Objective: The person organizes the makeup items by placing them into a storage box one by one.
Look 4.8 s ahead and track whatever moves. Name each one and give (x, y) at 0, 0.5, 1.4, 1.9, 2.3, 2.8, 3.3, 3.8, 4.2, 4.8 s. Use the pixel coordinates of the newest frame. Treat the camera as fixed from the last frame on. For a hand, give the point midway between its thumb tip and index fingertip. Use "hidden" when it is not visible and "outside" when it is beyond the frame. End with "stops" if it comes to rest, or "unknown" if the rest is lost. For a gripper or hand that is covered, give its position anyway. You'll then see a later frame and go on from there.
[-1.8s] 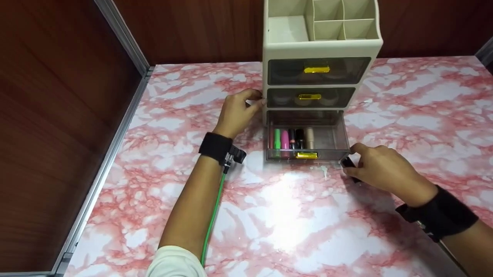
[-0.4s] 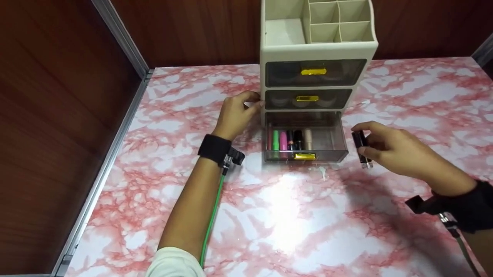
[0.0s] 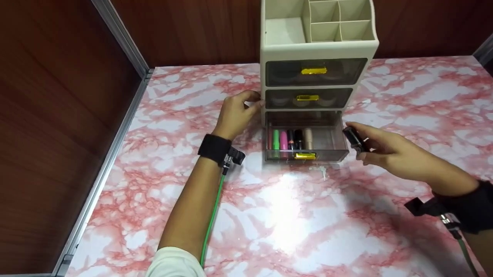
black lipstick tube: (355, 140) (352, 137) (342, 123) (325, 129) (318, 135) (318, 138) hidden hidden hidden hidden
right hand: (355, 138) (354, 134) (336, 115) (324, 119) (320, 126) (326, 128) (320, 129) stops

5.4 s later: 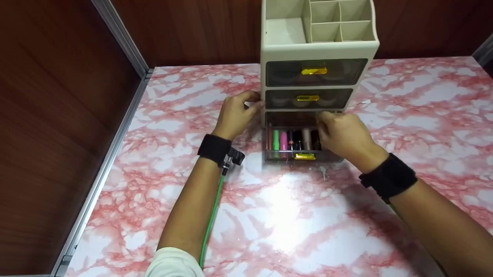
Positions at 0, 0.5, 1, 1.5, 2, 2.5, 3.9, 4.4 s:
clear plastic drawer with gold handle: (304, 144) (304, 144) (304, 144) (305, 143) (305, 143) (305, 143) (304, 137) (303, 133)
left hand: (268, 98) (264, 95) (271, 99) (270, 144) (273, 155) (268, 155) (269, 148) (270, 141)
right hand: (326, 121) (344, 118) (355, 130) (350, 151) (353, 158) (353, 158) (352, 150) (348, 144)

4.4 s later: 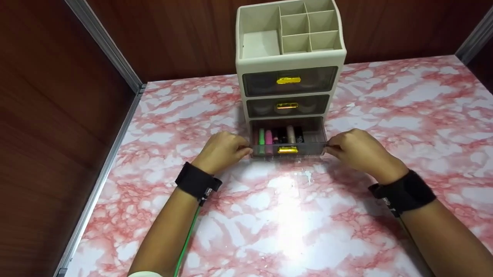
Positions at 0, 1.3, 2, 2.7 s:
clear plastic drawer with gold handle: (287, 139) (287, 129) (285, 126) hidden
left hand: (253, 149) (254, 132) (254, 127) unknown
right hand: (329, 148) (327, 129) (326, 123) unknown

